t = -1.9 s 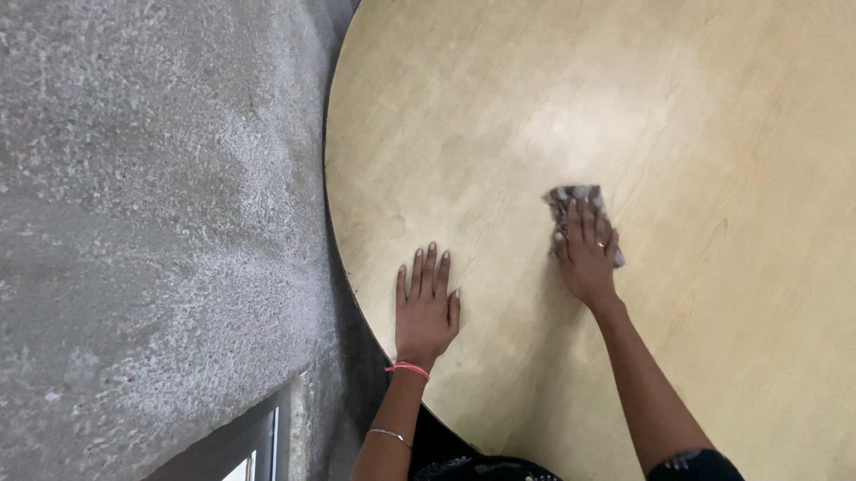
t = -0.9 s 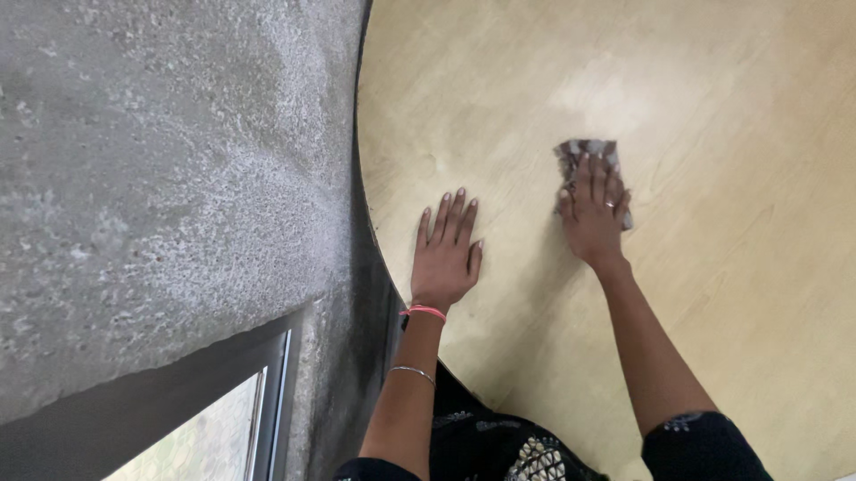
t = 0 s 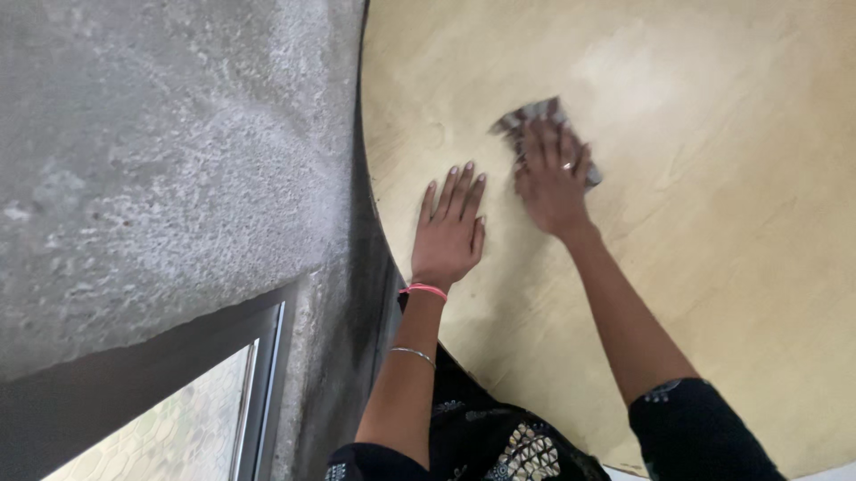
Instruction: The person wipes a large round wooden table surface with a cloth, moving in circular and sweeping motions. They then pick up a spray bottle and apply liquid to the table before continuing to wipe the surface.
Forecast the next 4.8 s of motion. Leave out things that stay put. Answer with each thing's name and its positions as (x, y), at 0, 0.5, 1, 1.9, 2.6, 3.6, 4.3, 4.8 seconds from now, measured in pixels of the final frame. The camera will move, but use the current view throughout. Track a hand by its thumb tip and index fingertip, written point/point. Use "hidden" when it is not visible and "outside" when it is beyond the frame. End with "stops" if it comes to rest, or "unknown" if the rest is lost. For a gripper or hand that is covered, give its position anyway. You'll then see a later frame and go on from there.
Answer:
brown and grey checked cloth: (544, 139) (575, 225) (524, 183) (523, 215) (583, 225) (618, 176) (538, 158) (612, 221)
left hand: (479, 220)/(479, 176) (483, 218)/(482, 174) (483, 223)/(477, 177) (482, 226)/(475, 180) (486, 227)/(479, 182) (487, 223)/(483, 178) (484, 224)/(479, 177) (516, 201)/(504, 156)
right hand: (518, 172)/(530, 125) (538, 244)/(565, 206) (493, 222)/(493, 175) (492, 235)/(507, 196) (546, 242)/(575, 206) (585, 190)/(612, 155) (518, 185)/(524, 141) (576, 228)/(607, 194)

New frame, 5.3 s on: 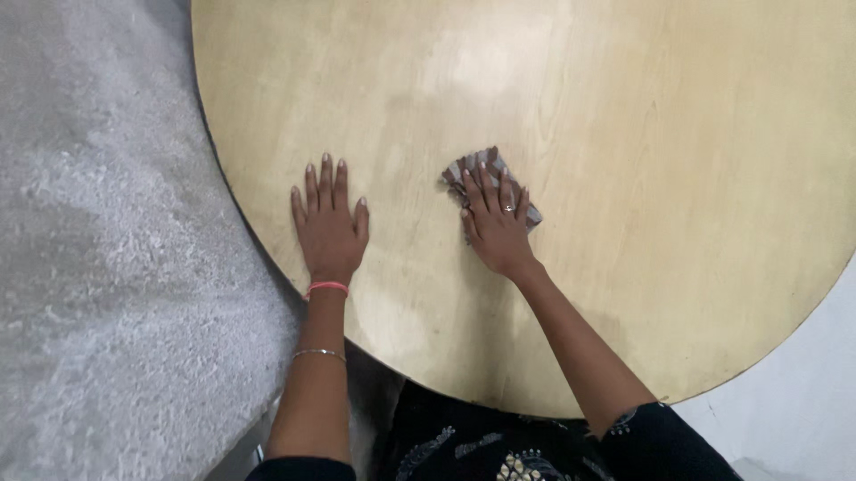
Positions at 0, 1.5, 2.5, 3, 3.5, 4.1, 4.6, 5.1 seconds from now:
brown and grey checked cloth: (488, 188) (359, 121) (345, 122) (466, 138) (350, 141) (479, 89) (353, 163) (480, 74)
left hand: (362, 204)/(340, 163) (335, 188)/(310, 149) (332, 191)/(292, 149) (328, 190)/(297, 151) (326, 192)/(289, 150) (326, 184)/(291, 142) stops
right hand: (464, 214)/(469, 174) (346, 159)/(331, 117) (337, 167)/(318, 122) (450, 165)/(450, 124) (342, 180)/(325, 138) (456, 116)/(465, 74) (344, 211)/(322, 165) (458, 105)/(466, 59)

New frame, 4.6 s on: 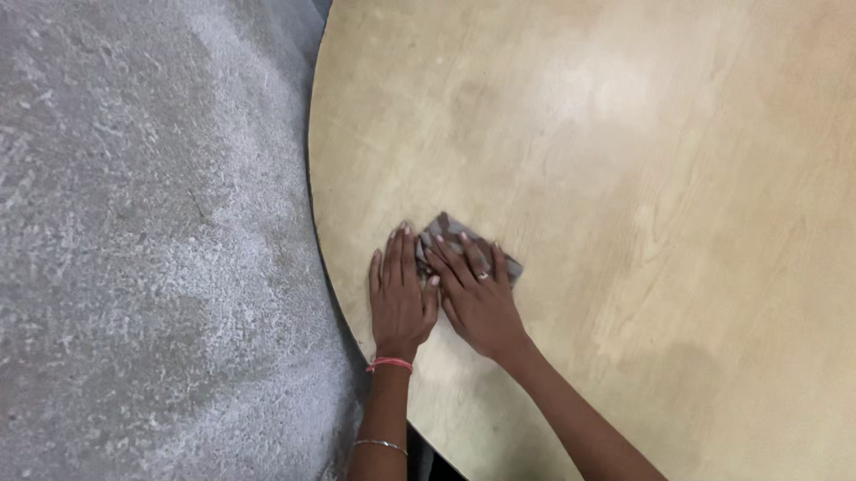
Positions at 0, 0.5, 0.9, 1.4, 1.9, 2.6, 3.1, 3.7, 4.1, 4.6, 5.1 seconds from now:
brown and grey checked cloth: (463, 253) (610, 172) (466, 225) (578, 207) (424, 194) (558, 126) (449, 252) (516, 156) (464, 243) (597, 152) (418, 102)
left hand: (433, 275)/(405, 230) (434, 274)/(410, 228) (433, 276)/(411, 231) (433, 272)/(411, 230) (437, 275)/(409, 233) (435, 271)/(409, 231) (432, 282)/(389, 239) (423, 273)/(390, 230) (421, 274)/(383, 233) (428, 156)/(396, 114) (433, 161)/(399, 120)
right hand: (445, 298)/(433, 252) (579, 199)/(596, 154) (448, 266)/(442, 222) (556, 238)/(565, 195) (410, 233)/(401, 195) (526, 147)/(541, 104) (435, 294)/(420, 251) (485, 183)/(497, 137) (445, 282)/(441, 238) (567, 175)/(594, 131) (411, 141)/(401, 92)

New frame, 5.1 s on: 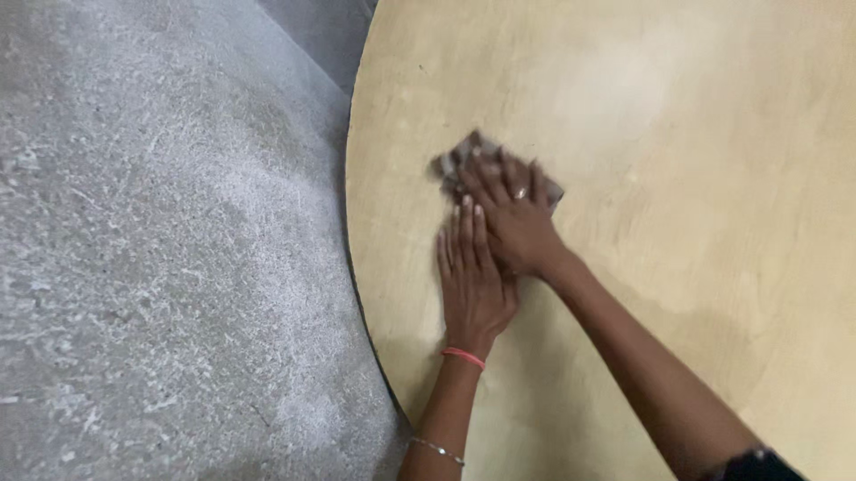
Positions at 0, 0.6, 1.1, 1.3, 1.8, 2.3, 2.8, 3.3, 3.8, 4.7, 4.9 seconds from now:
brown and grey checked cloth: (491, 176) (648, 161) (467, 162) (538, 205) outside (526, 163) (380, 101) (478, 202) (358, 162) (425, 146) (351, 189)
left hand: (518, 256)/(479, 208) (492, 200)/(448, 159) (496, 204)/(440, 154) (489, 194)/(434, 143) (523, 206)/(448, 155) (487, 219)/(413, 156) (468, 248)/(387, 196) (370, 252)/(332, 227) (379, 280)/(312, 259) (388, 275)/(329, 271) (380, 279)/(320, 273)
right hand: (480, 219)/(472, 166) (620, 185)/(640, 138) (461, 217)/(450, 158) (527, 242)/(519, 192) outside (527, 205)/(507, 151) (381, 146)/(348, 100) (485, 235)/(455, 199) (366, 202)/(341, 166) (418, 179)/(404, 140) (354, 227)/(330, 195)

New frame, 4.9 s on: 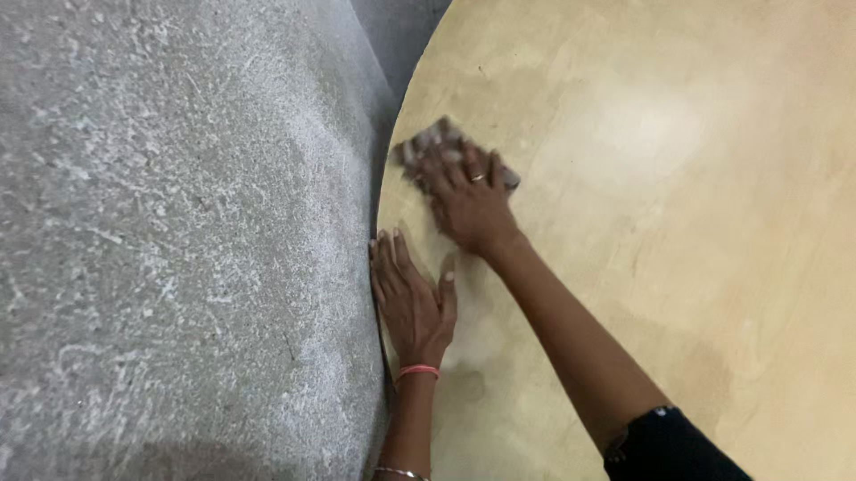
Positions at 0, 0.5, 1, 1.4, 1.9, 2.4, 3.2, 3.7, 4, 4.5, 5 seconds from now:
brown and grey checked cloth: (449, 163) (512, 260) (497, 189) (571, 291) (519, 226) (611, 269) (558, 299) (518, 223) (477, 315) (598, 273) (491, 278)
left hand: (449, 267)/(393, 232) (448, 261)/(418, 225) (464, 278)/(431, 233) (469, 285)/(438, 237) (476, 294)/(447, 244) (479, 297)/(449, 250) (456, 302)/(440, 259) (453, 316)/(438, 276) (445, 318)/(430, 279) (457, 305)/(442, 268) (459, 324)/(446, 283)
right hand: (432, 201)/(426, 159) (496, 291)/(490, 248) (471, 226)/(470, 186) (548, 323)/(550, 282) (492, 253)/(497, 211) (580, 295)/(591, 251) (541, 328)/(542, 285) (488, 254)/(497, 213) (452, 352)/(451, 309) (568, 296)/(580, 253) (467, 317)/(469, 268)

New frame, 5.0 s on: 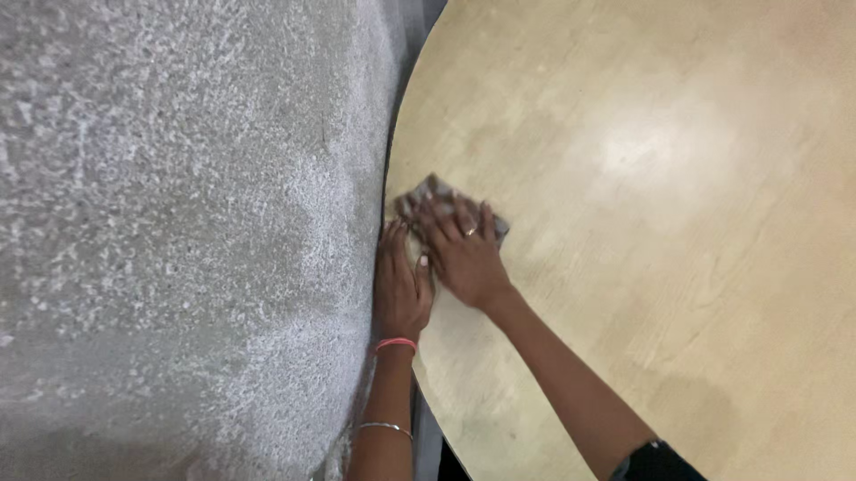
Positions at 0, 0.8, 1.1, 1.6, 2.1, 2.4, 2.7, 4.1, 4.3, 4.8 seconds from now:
brown and grey checked cloth: (448, 216) (475, 179) (461, 261) (536, 193) (513, 272) (542, 210) (469, 222) (551, 195) (494, 191) (572, 250)
right hand: (432, 256)/(425, 210) (454, 209)/(452, 165) (445, 296)/(437, 253) (510, 213)/(519, 173) (498, 303)/(495, 263) (515, 234)/(521, 194) (454, 253)/(449, 211) (521, 214)/(537, 175) (464, 217)/(475, 176) (547, 278)/(557, 237)

